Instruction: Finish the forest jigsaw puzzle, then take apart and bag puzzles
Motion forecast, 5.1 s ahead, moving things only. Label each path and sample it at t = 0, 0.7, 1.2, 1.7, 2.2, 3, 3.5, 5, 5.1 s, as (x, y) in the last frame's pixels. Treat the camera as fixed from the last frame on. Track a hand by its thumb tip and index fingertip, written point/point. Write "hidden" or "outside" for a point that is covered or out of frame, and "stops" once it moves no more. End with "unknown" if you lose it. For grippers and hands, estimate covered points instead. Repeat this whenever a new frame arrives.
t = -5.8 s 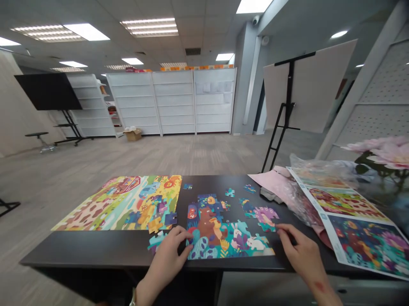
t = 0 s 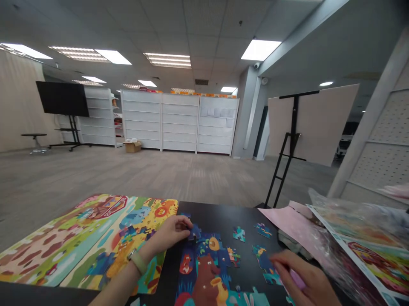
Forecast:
turquoise puzzle piece: (239, 233) (239, 233) (239, 233) (239, 233) (240, 234) (228, 267) stops
left hand: (191, 232)/(191, 230) (184, 235)/(195, 236) (185, 237)/(195, 238) (191, 248)/(194, 240) (193, 247)/(198, 238) (195, 257)/(198, 237) stops

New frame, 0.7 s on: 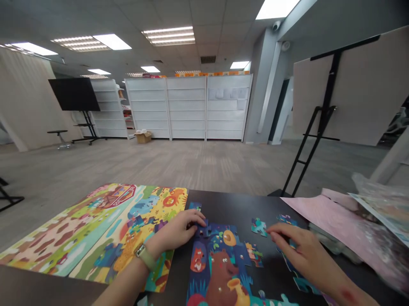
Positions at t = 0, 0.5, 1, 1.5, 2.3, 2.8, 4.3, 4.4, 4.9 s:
turquoise puzzle piece: (259, 227) (259, 227) (259, 227) (261, 229) (250, 270) (247, 271) (251, 268) (250, 269) (248, 271)
left hand: (194, 228)/(207, 229) (195, 230)/(208, 232) (202, 242)/(206, 233) (205, 242)/(210, 232) (208, 253)/(210, 230) (207, 252)/(210, 230) (207, 252)/(210, 230) stops
right hand: (271, 232)/(267, 235) (268, 233)/(263, 239) (273, 229)/(268, 234) (266, 238)/(260, 225) (262, 283)/(253, 276) (259, 284)/(252, 279) (262, 277)/(250, 262) (261, 283)/(251, 266) (259, 293)/(244, 272)

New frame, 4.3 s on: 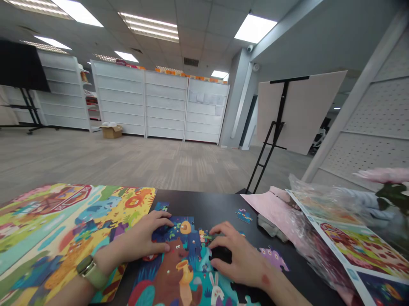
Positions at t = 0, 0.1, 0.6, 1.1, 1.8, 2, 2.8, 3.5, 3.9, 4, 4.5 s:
turquoise puzzle piece: (206, 257) (205, 257) (203, 260) (246, 195) (225, 219) stops
dark blue and teal puzzle piece: hidden hidden hidden hidden hidden hidden (82, 227) (23, 291) outside outside outside
left hand: (168, 248)/(174, 227) (168, 248)/(174, 227) (167, 246)/(173, 228) (164, 231)/(168, 217) outside/(10, 254) outside/(76, 291) (85, 238)/(92, 223) (22, 275)/(48, 260) outside outside outside
right hand: (214, 263)/(206, 251) (213, 268)/(206, 255) (210, 277)/(200, 260) (252, 202)/(251, 197) (229, 216)/(228, 211) stops

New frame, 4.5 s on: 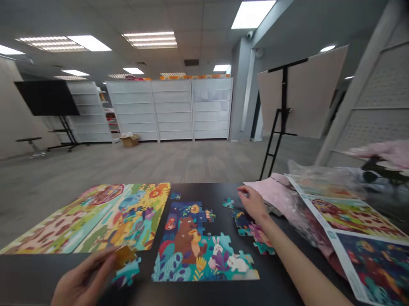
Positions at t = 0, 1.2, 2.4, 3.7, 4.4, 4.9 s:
pink dinosaur puzzle section: (254, 231) (254, 231) (256, 244) (234, 226) (232, 220) (229, 215)
dark blue and teal puzzle piece: (125, 256) (189, 224) (192, 230) (194, 230) stops
left hand: (118, 257)/(120, 249) (184, 223)/(191, 222) (188, 227)/(195, 227) stops
right hand: (240, 192)/(238, 191) (246, 208)/(239, 206) (265, 258)/(251, 236) (238, 234)/(232, 222) (234, 227)/(230, 216) (227, 221)/(223, 210)

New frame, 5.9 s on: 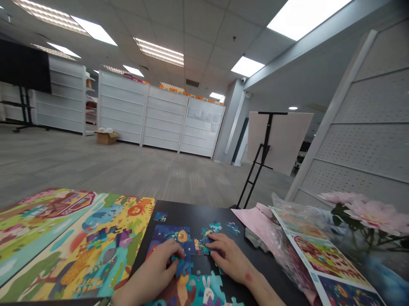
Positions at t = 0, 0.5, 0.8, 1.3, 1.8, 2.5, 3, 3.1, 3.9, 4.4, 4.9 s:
right hand: (213, 254)/(207, 247) (213, 258)/(206, 248) (214, 255)/(206, 248) (216, 241)/(208, 237) (212, 242)/(205, 238) (213, 246)/(207, 233) (215, 241)/(206, 231) (214, 240)/(206, 231) (211, 233)/(202, 235) (228, 223)/(221, 212) (236, 232)/(229, 223)

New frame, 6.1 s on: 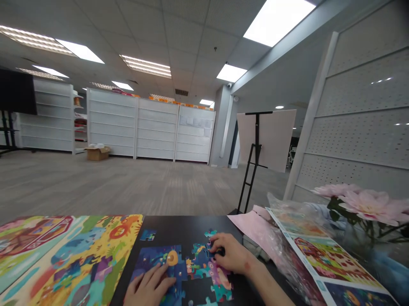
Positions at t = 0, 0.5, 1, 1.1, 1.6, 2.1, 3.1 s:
right hand: (220, 257)/(210, 256) (217, 258)/(207, 239) (215, 236)/(210, 229) (215, 236)/(210, 229) (215, 235)/(207, 232) (217, 244)/(212, 239) (214, 235)/(211, 225)

